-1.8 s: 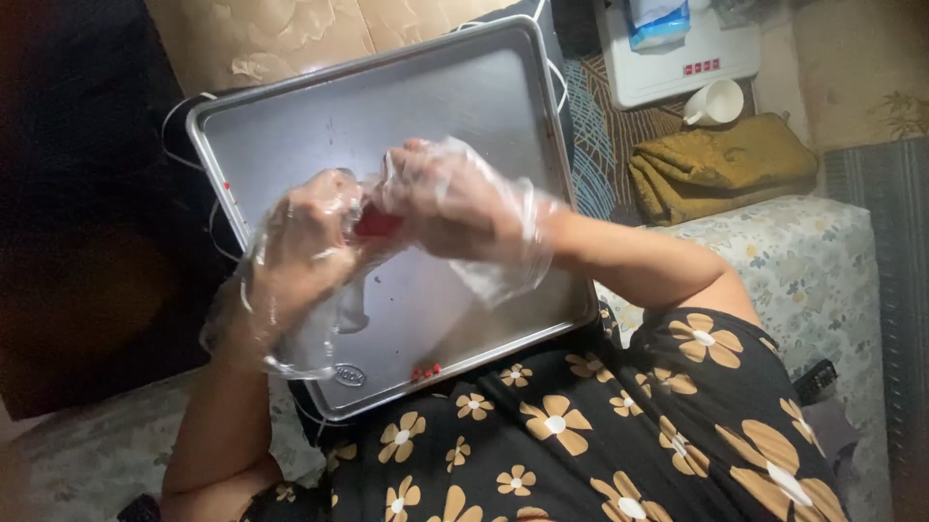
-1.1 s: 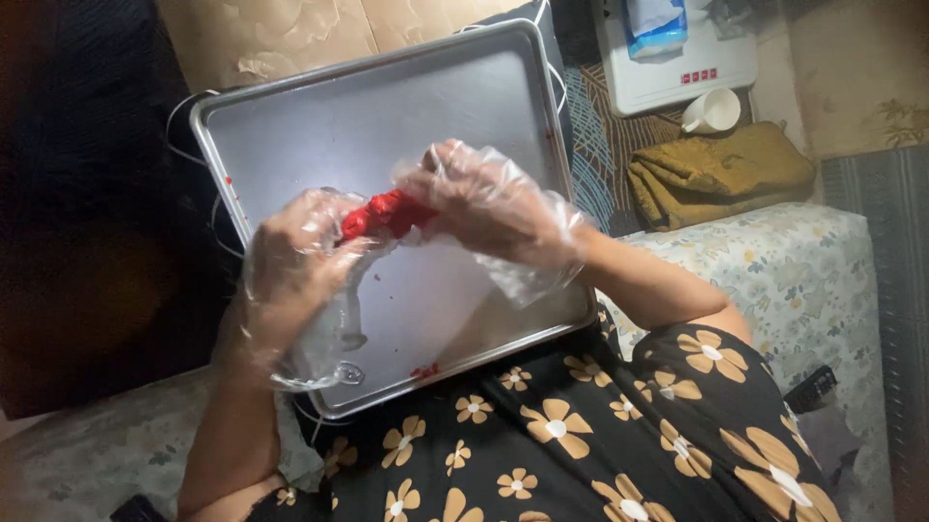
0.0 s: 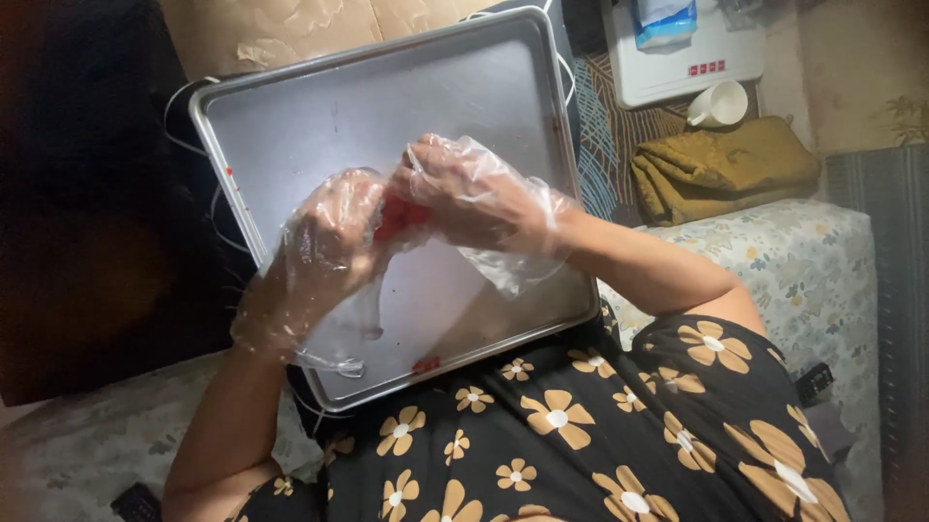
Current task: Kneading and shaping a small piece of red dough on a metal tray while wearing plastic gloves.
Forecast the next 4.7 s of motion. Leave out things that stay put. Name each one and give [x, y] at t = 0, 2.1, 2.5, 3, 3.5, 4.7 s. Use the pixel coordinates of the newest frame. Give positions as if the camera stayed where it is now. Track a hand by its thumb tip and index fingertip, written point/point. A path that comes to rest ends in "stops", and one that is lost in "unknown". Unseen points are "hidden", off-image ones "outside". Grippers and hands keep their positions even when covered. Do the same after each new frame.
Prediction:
red dough: [399, 218] hidden hidden [387, 186] [401, 224] [429, 212]
left hand: [405, 224]/[393, 194] [342, 252]/[328, 212] [354, 244]/[332, 213] [297, 220]/[303, 213] [345, 209]/[331, 187] [470, 260]/[466, 225]
right hand: [403, 238]/[398, 192] [408, 220]/[400, 217] [384, 219]/[408, 194] [428, 197]/[394, 169] [427, 190]/[400, 173] [516, 191]/[465, 140]

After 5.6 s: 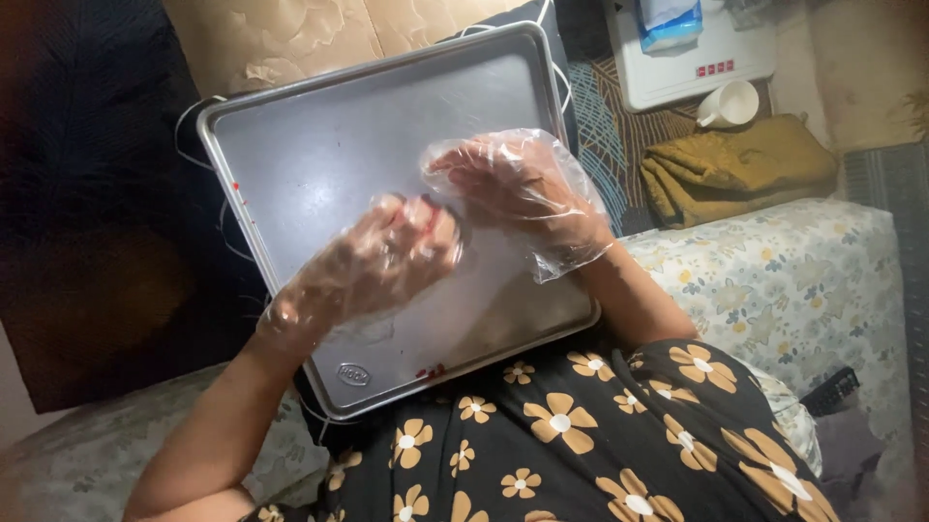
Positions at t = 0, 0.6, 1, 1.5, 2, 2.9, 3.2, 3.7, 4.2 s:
red dough: [428, 215] [431, 225] [433, 230] [419, 229] [402, 227] [398, 231] [389, 239] [388, 231] [374, 241]
left hand: [451, 262]/[459, 237] [447, 238]/[446, 237] [454, 271]/[449, 226] [416, 215]/[465, 217] [346, 279]/[389, 206] [380, 227]/[385, 226] [373, 231]/[377, 230] [382, 241]/[372, 242] [357, 244]/[359, 231]
right hand: [445, 201]/[433, 173] [464, 209]/[443, 174] [461, 225]/[452, 183] [479, 219]/[449, 163] [485, 226]/[431, 161] [401, 263]/[385, 214] [394, 246]/[390, 233] [398, 239]/[403, 232] [381, 256]/[385, 216]

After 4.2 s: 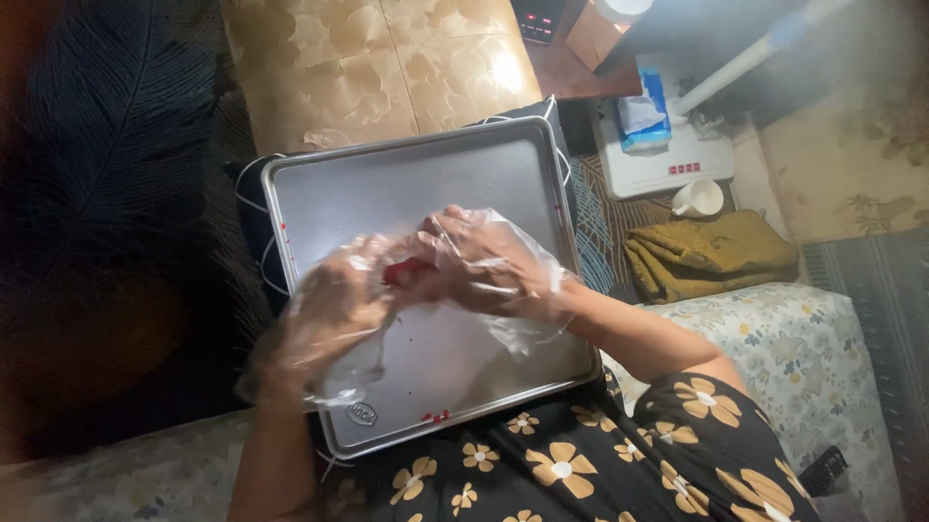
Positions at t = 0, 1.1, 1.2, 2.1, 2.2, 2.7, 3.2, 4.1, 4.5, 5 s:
red dough: [411, 271] hidden hidden hidden hidden [406, 250] hidden hidden [424, 281] hidden
left hand: [389, 278]/[392, 267] [350, 242]/[365, 231] [352, 242]/[367, 230] [349, 243]/[369, 230] [349, 244]/[367, 230] [356, 241]/[368, 230] stops
right hand: [416, 284]/[420, 253] [413, 302]/[380, 266] [399, 327]/[390, 253] [396, 309]/[361, 273] [401, 301]/[364, 261] [407, 257]/[399, 244] [387, 313]/[404, 278] [391, 320]/[380, 285] [397, 309]/[409, 291] [388, 330]/[402, 296]

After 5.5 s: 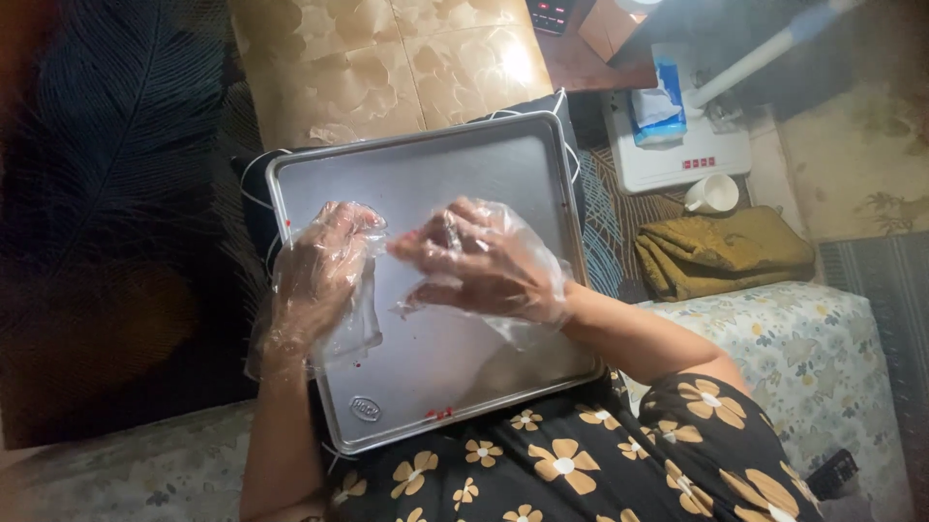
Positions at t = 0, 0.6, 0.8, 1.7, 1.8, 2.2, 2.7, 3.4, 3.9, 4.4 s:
red dough: hidden [414, 289] [420, 284] hidden hidden hidden [430, 275] [416, 270] [405, 266] hidden
left hand: [359, 241]/[372, 232] [357, 242]/[374, 231] [359, 241]/[372, 231] [362, 239]/[370, 227] [362, 241]/[370, 230] [360, 245]/[372, 232] [358, 242]/[371, 232] [363, 233]/[373, 225] [365, 248]/[366, 228] [373, 230]/[370, 230]
right hand: [398, 308]/[399, 264] [397, 286]/[409, 280] [402, 284]/[416, 277] [381, 308]/[394, 287] [396, 318]/[395, 296] [415, 299]/[421, 287] [398, 284]/[417, 265] [387, 317]/[401, 273] [401, 321]/[407, 264] [405, 285]/[394, 293]

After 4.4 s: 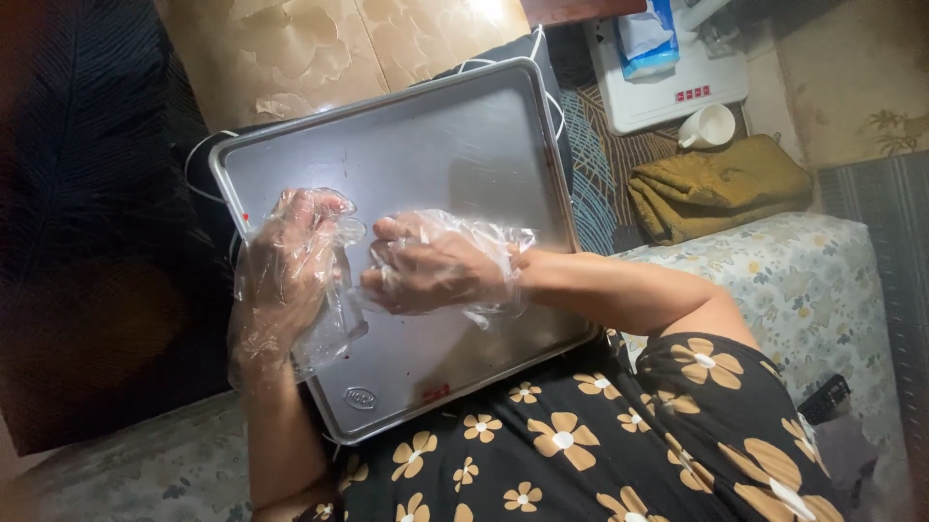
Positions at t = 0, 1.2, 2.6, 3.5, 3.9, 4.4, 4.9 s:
red dough: hidden [402, 275] hidden [430, 269] [415, 285] [416, 301] [387, 253]
left hand: [339, 216]/[336, 215] [328, 226]/[334, 210] [332, 225]/[340, 211] [332, 229]/[343, 219] [325, 239]/[338, 223] [333, 236]/[349, 225] [328, 225]/[338, 210]
right hand: [383, 271]/[372, 281] [369, 297]/[374, 258] [384, 289]/[384, 258] [386, 298]/[405, 273] [401, 275]/[369, 266] [400, 326]/[398, 282] [381, 317]/[358, 266]

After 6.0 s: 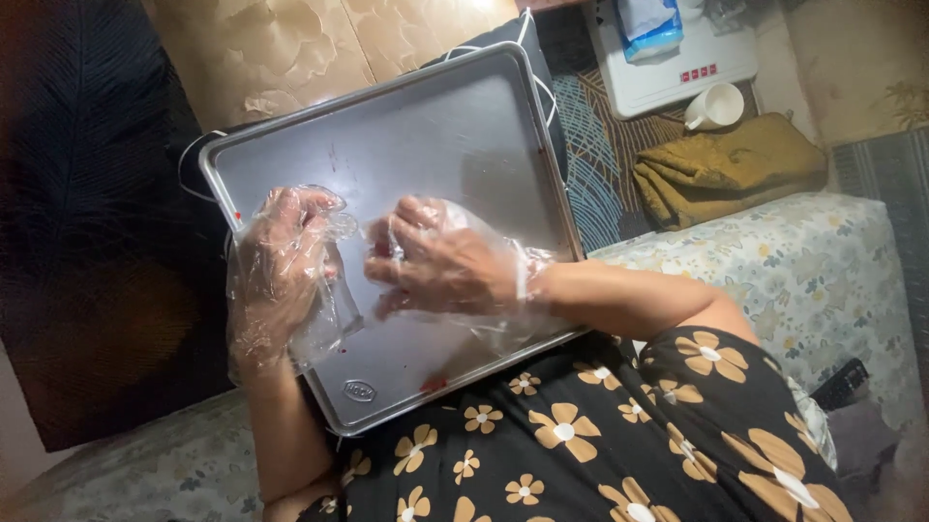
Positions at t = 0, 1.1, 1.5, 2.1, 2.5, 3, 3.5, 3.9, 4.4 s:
red dough: hidden [379, 256] [364, 236] [371, 276] [351, 238] hidden hidden hidden [406, 248]
left hand: [320, 221]/[332, 210] [320, 220]/[326, 210] [339, 246]/[330, 221] [317, 199]/[323, 209] [329, 221]/[321, 211] [438, 263]/[434, 240] [433, 253]/[424, 270] [430, 241]/[419, 210] [419, 269]/[420, 238]
right hand: [373, 319]/[358, 265] [369, 292]/[370, 233] [363, 306]/[362, 227] [366, 283]/[363, 247] [365, 290]/[374, 228] [436, 198]/[409, 189] [451, 197]/[427, 178] [452, 212]/[425, 190] [453, 223]/[422, 199]

